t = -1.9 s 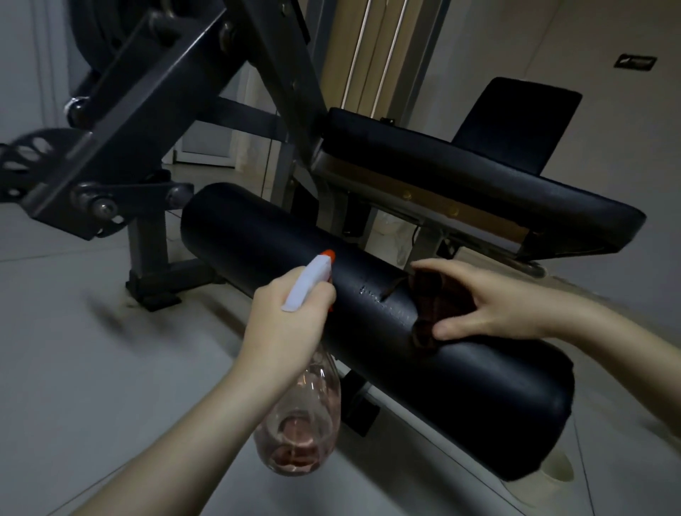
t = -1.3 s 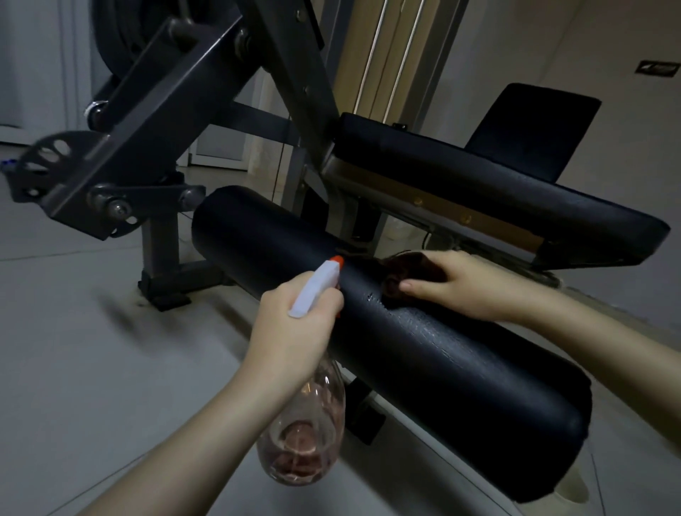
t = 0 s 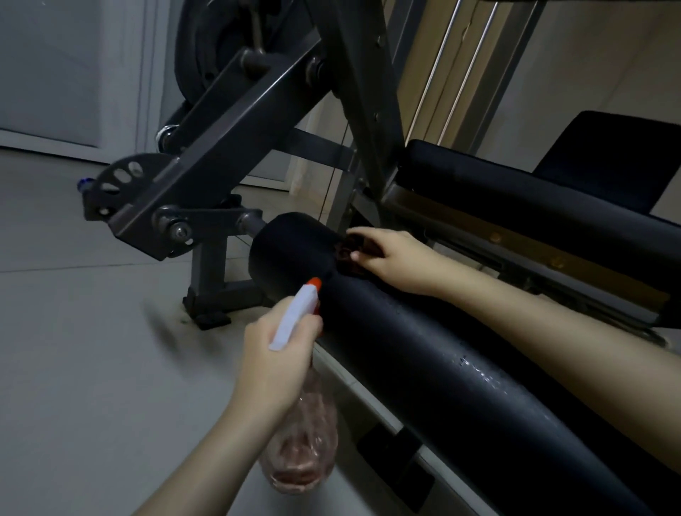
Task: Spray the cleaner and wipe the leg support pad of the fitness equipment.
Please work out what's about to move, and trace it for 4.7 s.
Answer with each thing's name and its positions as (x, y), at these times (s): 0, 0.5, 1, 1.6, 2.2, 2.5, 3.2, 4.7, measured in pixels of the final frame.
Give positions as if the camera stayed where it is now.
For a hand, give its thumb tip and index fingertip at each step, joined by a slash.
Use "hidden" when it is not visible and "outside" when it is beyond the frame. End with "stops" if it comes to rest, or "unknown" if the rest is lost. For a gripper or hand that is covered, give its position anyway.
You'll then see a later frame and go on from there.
pink spray bottle with white and red trigger: (300, 406) (288, 402) (286, 417) (281, 424) (294, 420) (293, 413) (296, 420) (366, 497)
dark brown cloth: (356, 253) (310, 215) (322, 227) (375, 247) (325, 228) (294, 208) (312, 241) (475, 333)
left hand: (320, 314)/(320, 316) (312, 317)/(308, 329) (316, 324)/(307, 336) (318, 319)/(310, 332) (325, 318)/(311, 341) (322, 314)/(307, 331) (320, 313)/(320, 318) (423, 368)/(404, 381)
right hand: (349, 254)/(341, 228) (299, 216)/(301, 206) (319, 233)/(313, 226) (368, 252)/(362, 245) (318, 229)/(316, 215) (291, 211)/(288, 199) (313, 247)/(298, 231) (468, 307)/(458, 317)

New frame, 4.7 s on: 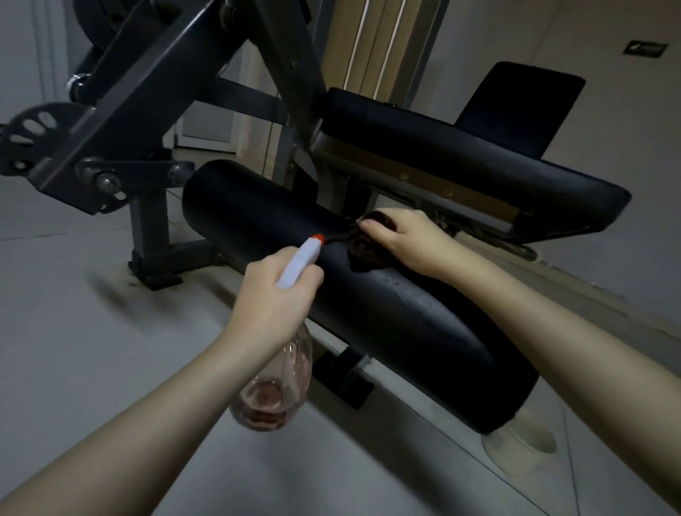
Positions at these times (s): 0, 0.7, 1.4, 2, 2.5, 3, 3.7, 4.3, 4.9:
pink spray bottle with white and red trigger: (280, 353) (295, 363) (302, 358) (298, 348) (296, 346) (293, 346) (255, 301) (230, 302) (227, 307)
dark brown cloth: (368, 243) (505, 332) (498, 275) (482, 267) (439, 259) (330, 211) (301, 202) (256, 175) (234, 165)
left hand: (317, 262)/(308, 277) (336, 269)/(330, 278) (347, 259)/(344, 265) (334, 262)/(333, 268) (331, 261)/(335, 263) (327, 262)/(330, 255) (276, 219)/(284, 220) (250, 229)/(244, 226) (244, 237)/(246, 241)
right hand: (360, 221)/(358, 234) (503, 329)/(490, 302) (488, 267)/(483, 283) (471, 264)/(459, 277) (437, 265)/(424, 261) (318, 203)/(314, 205) (294, 198)/(293, 186) (249, 169)/(252, 157) (226, 162)/(227, 155)

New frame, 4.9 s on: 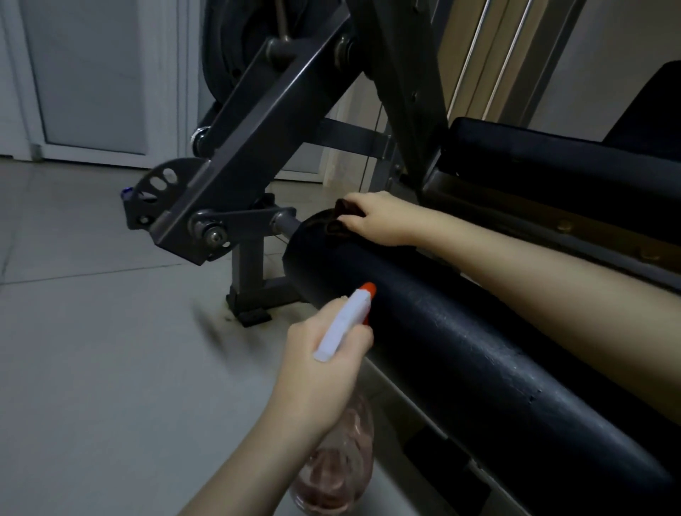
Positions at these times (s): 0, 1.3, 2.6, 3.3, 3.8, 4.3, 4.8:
pink spray bottle with white and red trigger: (338, 428) (320, 414) outside outside outside outside (361, 489)
dark brown cloth: (343, 217) (417, 239) (558, 345) outside outside (656, 452) (589, 418)
left hand: (365, 329)/(361, 324) (329, 279)/(343, 281) (442, 367)/(466, 373) (470, 375)/(481, 398) (470, 384)/(501, 359) (460, 396)/(497, 376) (402, 351)/(415, 316)
right hand: (335, 215)/(335, 205) (415, 244)/(416, 227) (550, 345)/(535, 330) outside outside (679, 480)/(652, 402) (605, 448)/(590, 387)

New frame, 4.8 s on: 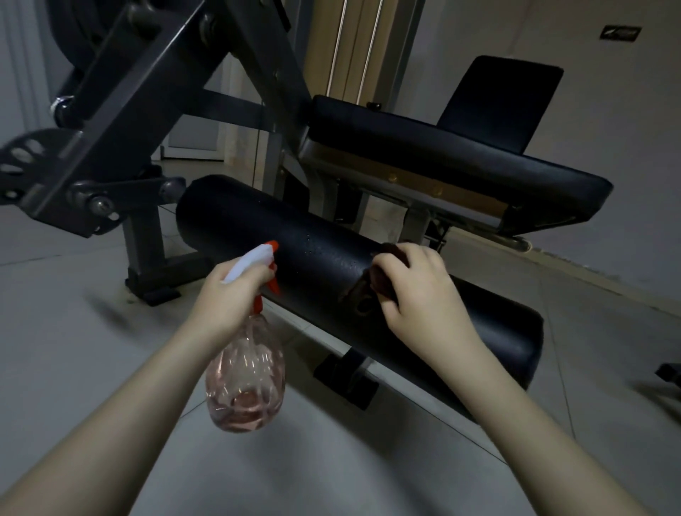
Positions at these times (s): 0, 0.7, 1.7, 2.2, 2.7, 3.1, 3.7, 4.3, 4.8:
pink spray bottle with white and red trigger: (248, 351) (232, 335) (211, 328) (219, 328) (217, 328) (215, 331) (224, 335) (223, 340) (220, 329)
dark brown cloth: (376, 279) (319, 246) (247, 202) (198, 185) (232, 200) (281, 197) (222, 179) (221, 201) (282, 215)
left hand: (268, 261)/(275, 237) (243, 250)/(245, 227) (221, 254)/(224, 228) (225, 259)/(225, 234) (222, 255)/(228, 234) (226, 254)/(232, 233) (235, 265)/(239, 238) (234, 264)/(240, 238) (233, 246)/(240, 232)
right hand: (382, 292)/(377, 262) (305, 267)/(313, 222) (240, 204)/(244, 174) (192, 183)/(203, 162) (228, 199)/(224, 180) (277, 195)/(279, 182) (217, 172)/(220, 162) (216, 199)/(207, 185) (277, 215)/(270, 207)

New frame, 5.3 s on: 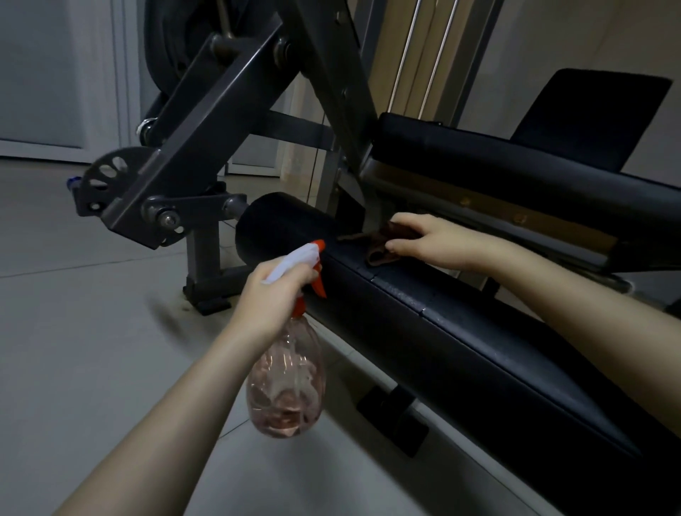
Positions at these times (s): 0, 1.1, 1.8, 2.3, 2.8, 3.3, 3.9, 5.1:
pink spray bottle with white and red trigger: (288, 351) (307, 374) (338, 417) (340, 407) (343, 403) (342, 402) (343, 403) (293, 382)
dark brown cloth: (387, 241) (433, 284) (438, 270) (501, 299) (603, 354) (651, 381) (553, 364) (424, 304)
left hand: (313, 262)/(325, 248) (354, 280)/(362, 254) (411, 325)/(417, 281) (411, 314)/(415, 274) (411, 306)/(413, 269) (402, 304)/(413, 271) (401, 304)/(404, 265) (339, 286)/(345, 265)
right hand: (383, 243)/(380, 242) (429, 283)/(418, 271) (436, 265)/(430, 256) (496, 294)/(483, 278) (588, 347)/(581, 342) (638, 374)/(621, 358) (535, 350)/(528, 317) (399, 330)/(402, 261)

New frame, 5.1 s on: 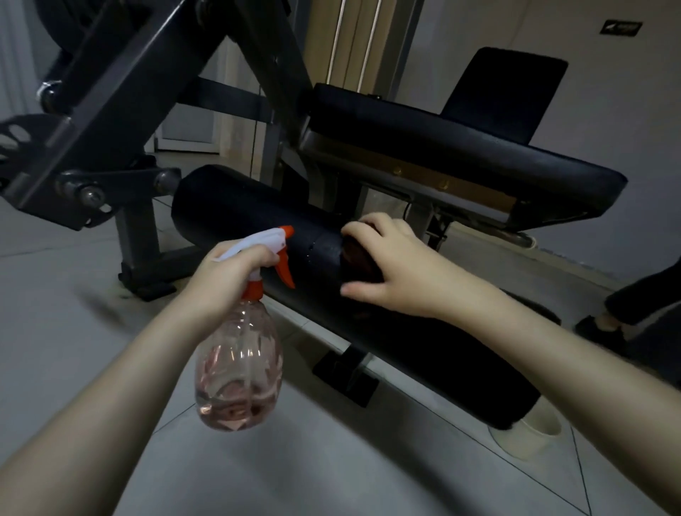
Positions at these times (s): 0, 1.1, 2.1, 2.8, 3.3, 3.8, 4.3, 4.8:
pink spray bottle with white and red trigger: (242, 340) (221, 337) (225, 323) (216, 329) (201, 319) (208, 331) (210, 339) (226, 357)
dark brown cloth: (358, 261) (304, 232) (266, 183) (219, 170) (204, 164) (242, 193) (295, 220) (343, 246)
black cylindrical leg roller pad: (353, 289) (354, 295) (350, 291) (336, 282) (332, 287) (342, 283) (353, 292) (362, 295)
left hand: (279, 250)/(284, 230) (258, 248)/(257, 225) (249, 239)/(253, 214) (255, 252)/(261, 223) (242, 251)/(257, 218) (245, 257)/(261, 226) (255, 253)/(267, 226) (295, 268)/(292, 257)
right hand: (337, 285)/(337, 224) (294, 239)/(298, 199) (261, 179)/(273, 166) (216, 169)/(214, 153) (200, 163)/(204, 153) (235, 193)/(240, 191) (294, 219)/(289, 216) (338, 249)/(320, 228)

